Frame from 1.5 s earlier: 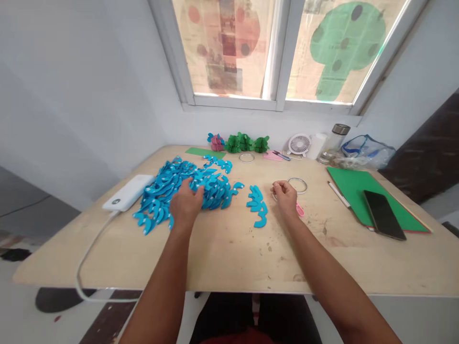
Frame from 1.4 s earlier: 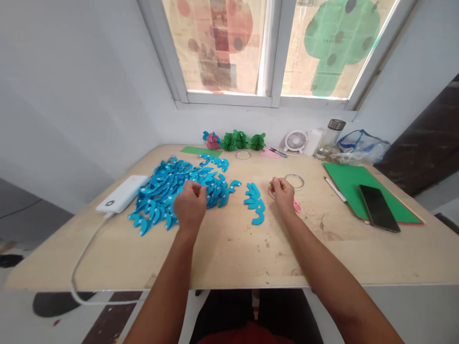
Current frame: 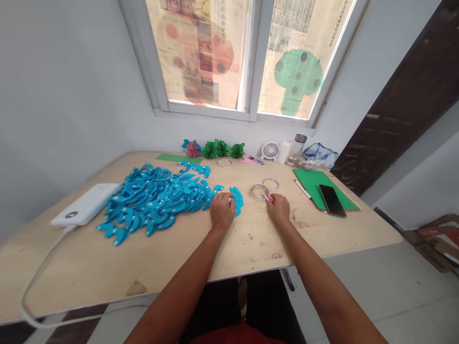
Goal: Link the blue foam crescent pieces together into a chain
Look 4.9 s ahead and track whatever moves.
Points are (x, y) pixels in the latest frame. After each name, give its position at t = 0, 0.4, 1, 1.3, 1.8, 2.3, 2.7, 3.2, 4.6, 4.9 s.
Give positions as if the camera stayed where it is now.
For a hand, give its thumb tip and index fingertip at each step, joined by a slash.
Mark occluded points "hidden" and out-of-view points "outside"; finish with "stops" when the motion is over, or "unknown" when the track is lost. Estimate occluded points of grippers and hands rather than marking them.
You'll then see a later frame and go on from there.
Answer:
pink thread snips: (269, 197) (281, 191) (286, 191) (287, 192) (283, 189) (274, 190) (274, 191) (274, 192) (269, 190) (269, 190)
left hand: (231, 201)/(234, 197) (231, 201)/(233, 196) (255, 204)/(256, 202) (265, 200)/(265, 202) (264, 199)/(264, 198) (259, 200)/(261, 200) (260, 200)/(262, 200) (258, 199)/(259, 190) stops
right hand: (269, 200)/(269, 198) (280, 196)/(278, 194) (283, 195)/(281, 191) (283, 195)/(282, 193) (277, 190)/(275, 189) (267, 190)/(267, 189) (266, 191)/(267, 189) (266, 191)/(268, 195) (271, 186)/(264, 197) (270, 186)/(265, 197)

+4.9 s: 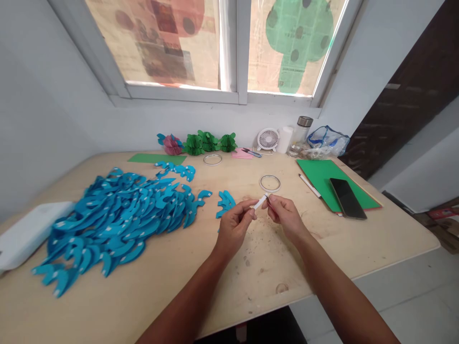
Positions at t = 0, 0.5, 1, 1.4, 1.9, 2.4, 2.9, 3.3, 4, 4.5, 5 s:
right hand: (270, 196)/(264, 210) (270, 196)/(265, 211) (271, 196)/(266, 206) (266, 200)/(262, 208) (267, 201)/(263, 210) (264, 203)/(261, 208) (263, 205)/(261, 209) (264, 203)/(263, 209) (260, 206)/(259, 212) (262, 205)/(261, 208) (259, 208)/(259, 211)

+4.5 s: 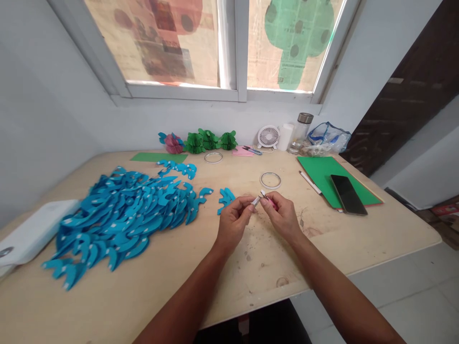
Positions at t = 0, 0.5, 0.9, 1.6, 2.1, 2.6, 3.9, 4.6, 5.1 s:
pink thread snips: (265, 198) (267, 203) (265, 202) (265, 202) (264, 204) (267, 203) (267, 203) (259, 209) (260, 208)
thin white tape roll: (256, 202) (256, 202) (255, 202) (254, 203) (254, 203) (256, 202) (260, 188) stops
left hand: (256, 207)/(257, 201) (258, 208)/(259, 202) (258, 209)/(259, 202) (255, 206)/(255, 201) (256, 206)/(255, 202) (257, 207)/(257, 202) (252, 204)/(252, 204) (248, 205)/(252, 203) (245, 205)/(247, 205)
right hand: (262, 201)/(261, 205) (258, 204)/(259, 207) (260, 203)/(261, 210) (259, 202)/(261, 208) (258, 204)/(262, 212) (260, 202)/(263, 211) (260, 202)/(264, 201) (253, 209)/(258, 209) (254, 209)/(258, 209)

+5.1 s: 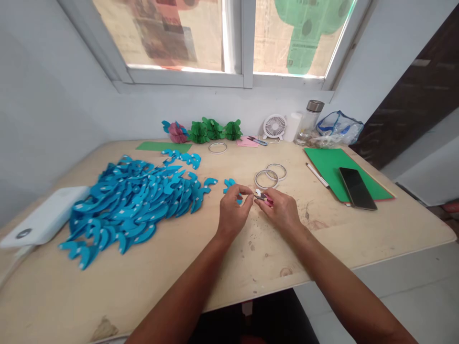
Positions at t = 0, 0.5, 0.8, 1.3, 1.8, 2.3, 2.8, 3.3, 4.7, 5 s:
pink thread snips: (265, 200) (265, 201) (264, 202) (265, 202) (265, 201) (269, 195) stops
left hand: (250, 196)/(252, 195) (255, 200)/(261, 188) (254, 199)/(260, 188) (252, 199)/(252, 177) (251, 195)/(236, 173) (251, 194)/(237, 174) (259, 199)/(246, 176) stops

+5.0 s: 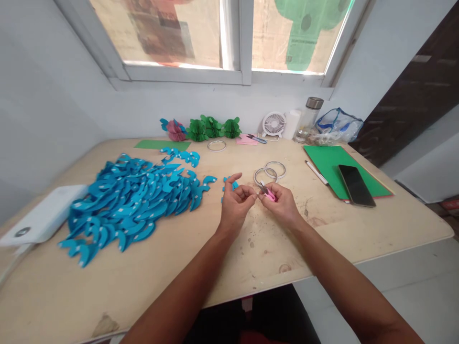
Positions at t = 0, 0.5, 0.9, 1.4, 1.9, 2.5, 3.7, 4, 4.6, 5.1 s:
pink thread snips: (268, 192) (269, 191) (271, 191) (270, 191) (270, 192) (274, 189) (272, 190) (276, 186) (277, 187) hidden
small piece of white tape: (257, 195) (257, 195) (258, 194) (258, 194) (259, 195) (252, 193) (253, 193) (247, 189) (243, 189) (249, 192)
left hand: (258, 196)/(242, 176) (258, 196)/(243, 177) (258, 197)/(243, 175) (258, 200)/(253, 179) (256, 200)/(253, 179) (252, 194)/(242, 177) (253, 194)/(244, 179) (247, 190)/(237, 178) (242, 189)/(232, 176) (247, 191)/(240, 176)
right hand: (259, 197)/(262, 197) (260, 196)/(262, 197) (260, 195)/(263, 197) (259, 195)/(262, 197) (260, 196)/(261, 198) (263, 191)/(266, 194) (264, 192)/(263, 190) (275, 192)/(273, 183) (276, 191)/(278, 175) (263, 193)/(259, 192)

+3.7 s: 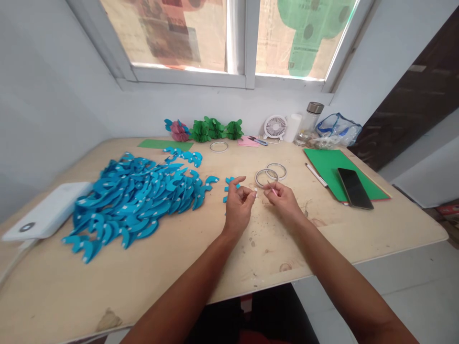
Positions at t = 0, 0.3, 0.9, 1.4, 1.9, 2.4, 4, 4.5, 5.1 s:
pink thread snips: (273, 190) (277, 187) (278, 188) hidden hidden hidden (282, 195) stops
small piece of white tape: (255, 193) (249, 189) (246, 189) (252, 192) (257, 197) hidden hidden hidden hidden
left hand: (255, 194)/(247, 180) (249, 190)/(240, 178) (244, 189)/(235, 176) (250, 191)/(243, 176) (255, 194)/(252, 180) (222, 181)/(211, 171) (228, 185)/(221, 177) stops
right hand: (265, 192)/(264, 191) (276, 193)/(274, 184) (277, 192)/(278, 176) (265, 193)/(261, 193) (259, 198)/(261, 201) (262, 196)/(262, 197) (242, 200)/(239, 182) stops

